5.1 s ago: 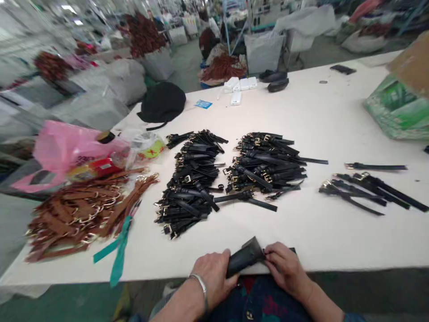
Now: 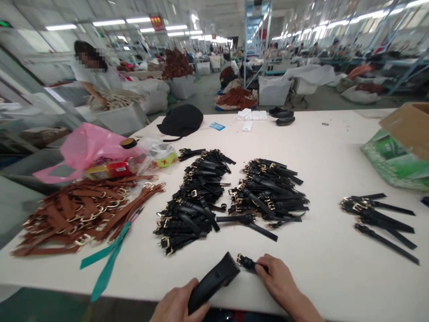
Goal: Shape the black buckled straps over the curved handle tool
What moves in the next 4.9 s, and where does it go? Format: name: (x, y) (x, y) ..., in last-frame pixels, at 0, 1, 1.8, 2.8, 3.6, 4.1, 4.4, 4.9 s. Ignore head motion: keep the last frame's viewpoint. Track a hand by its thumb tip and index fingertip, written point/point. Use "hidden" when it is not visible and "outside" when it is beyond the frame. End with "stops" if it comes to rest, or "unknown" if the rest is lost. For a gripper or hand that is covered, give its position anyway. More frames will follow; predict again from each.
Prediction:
black curved handle tool: (213, 281) (228, 270) (229, 264) (227, 272) (222, 271) (230, 279) (234, 275) (239, 276)
black buckled strap: (255, 266) (263, 273) (263, 271) (263, 271) (264, 273) (266, 276) stops
left hand: (203, 303)/(199, 288) (222, 285)/(216, 279) (224, 281)/(217, 275) (221, 289)/(215, 283) (215, 289)/(208, 284) (223, 298)/(217, 290) (226, 294)/(220, 285) (230, 295)/(224, 286)
right hand: (261, 263)/(259, 269) (258, 275)/(254, 267) (260, 276)/(253, 261) (258, 272)/(253, 263) (259, 276)/(252, 270) (262, 282)/(257, 268) (261, 280)/(259, 268) (266, 284)/(260, 268)

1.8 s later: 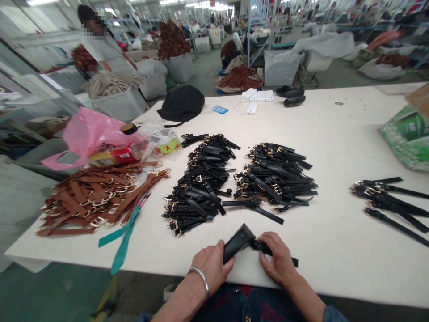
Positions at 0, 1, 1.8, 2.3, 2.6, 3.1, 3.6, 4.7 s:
black curved handle tool: (235, 244) (234, 251) (229, 250) (237, 257) (241, 254) (246, 255) (248, 256) (236, 256)
left hand: (231, 258)/(224, 253) (229, 266)/(223, 260) (223, 266)/(216, 261) (231, 274)/(225, 266) (233, 270)/(227, 262) (237, 271)/(231, 263) (240, 272)/(233, 263) (229, 272)/(224, 265)
right hand: (266, 254)/(259, 241) (264, 251)/(259, 243) (265, 255)/(258, 250) (267, 260)/(262, 247) stops

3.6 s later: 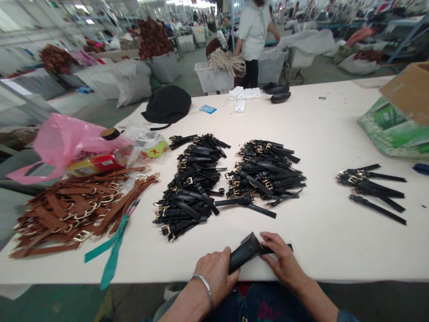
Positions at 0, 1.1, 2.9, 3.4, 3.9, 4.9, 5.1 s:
black curved handle tool: (243, 253) (230, 255) hidden hidden (213, 263) (218, 260) (218, 261)
black buckled strap: (268, 250) (264, 251) (343, 195) stops
black buckled strap: (233, 201) (233, 201) (233, 201) (237, 216) (256, 255) (264, 252) (262, 250)
left hand: (235, 270)/(229, 262) (225, 272)/(219, 266) unknown
right hand: (266, 255)/(260, 244) (264, 255)/(258, 245) (297, 195)/(297, 184) (240, 206)/(241, 207) (266, 259)/(257, 254) (249, 253)/(245, 245) (247, 252)/(245, 243)

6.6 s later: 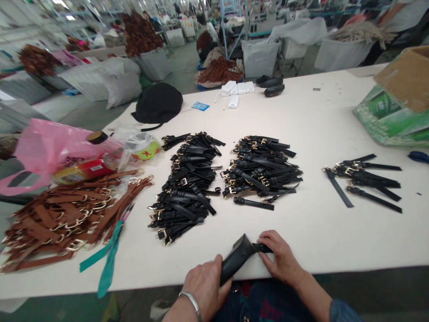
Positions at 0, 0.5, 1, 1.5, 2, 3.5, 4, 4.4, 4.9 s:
black curved handle tool: (235, 259) (229, 255) (231, 245) (242, 245) (239, 251) stops
black buckled strap: (264, 248) (263, 247) (260, 247) (267, 247) (271, 246) (274, 249) (270, 248) stops
left hand: (227, 277)/(222, 269) (224, 274)/(218, 267) (228, 262)/(221, 257) (237, 261)/(229, 255) (232, 270)/(225, 264) stops
right hand: (264, 254)/(258, 243) (264, 253)/(260, 244) (264, 253)/(260, 242) (265, 251)/(261, 237) (269, 253)/(262, 244) (291, 255)/(289, 250) (273, 253)/(269, 254) (276, 254)/(275, 258) (274, 253)/(271, 255)

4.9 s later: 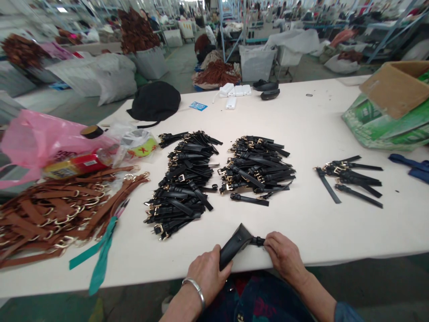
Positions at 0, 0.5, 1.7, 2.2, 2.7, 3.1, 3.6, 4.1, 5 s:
black curved handle tool: (233, 247) (231, 247) (196, 239) stops
black buckled strap: (265, 241) (262, 242) hidden hidden (252, 243) (257, 242) (259, 242) (262, 242) (268, 248)
thread snips with teal ribbon: (120, 210) (120, 210) (120, 210) (157, 220) (201, 231) (243, 242) (250, 246) (256, 245) (256, 244)
left hand: (228, 262)/(221, 258) (227, 263)/(220, 259) (125, 243)/(125, 237) unknown

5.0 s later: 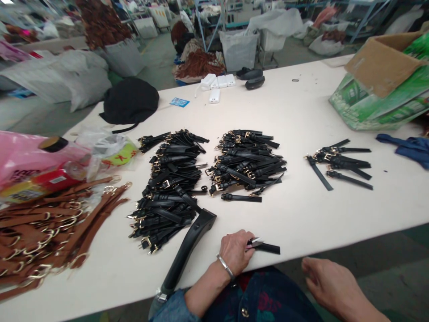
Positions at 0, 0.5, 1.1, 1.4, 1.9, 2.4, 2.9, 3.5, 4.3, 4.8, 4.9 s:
black buckled strap: (263, 247) (255, 244) (250, 243) stops
thread snips with teal ribbon: (252, 242) (242, 239) (240, 240) (243, 249) (248, 250) (249, 250) (250, 249) (241, 246) (247, 246) stops
left hand: (253, 250)/(254, 245) (244, 246)/(242, 244) (244, 248)/(242, 239) (244, 254)/(245, 249) (246, 257)/(248, 247) (246, 258)/(247, 248) (249, 258)/(248, 249) (242, 252)/(242, 246) (244, 251)/(246, 246) (242, 248)/(246, 246) (243, 247)/(247, 246)
right hand: (307, 276)/(304, 275) (263, 250)/(258, 241) (260, 246)/(258, 248) (264, 249)/(259, 246) (264, 251)/(259, 246) (264, 251)/(259, 245) (264, 250)/(258, 245) (255, 246)/(253, 240) (256, 239)/(255, 241) stops

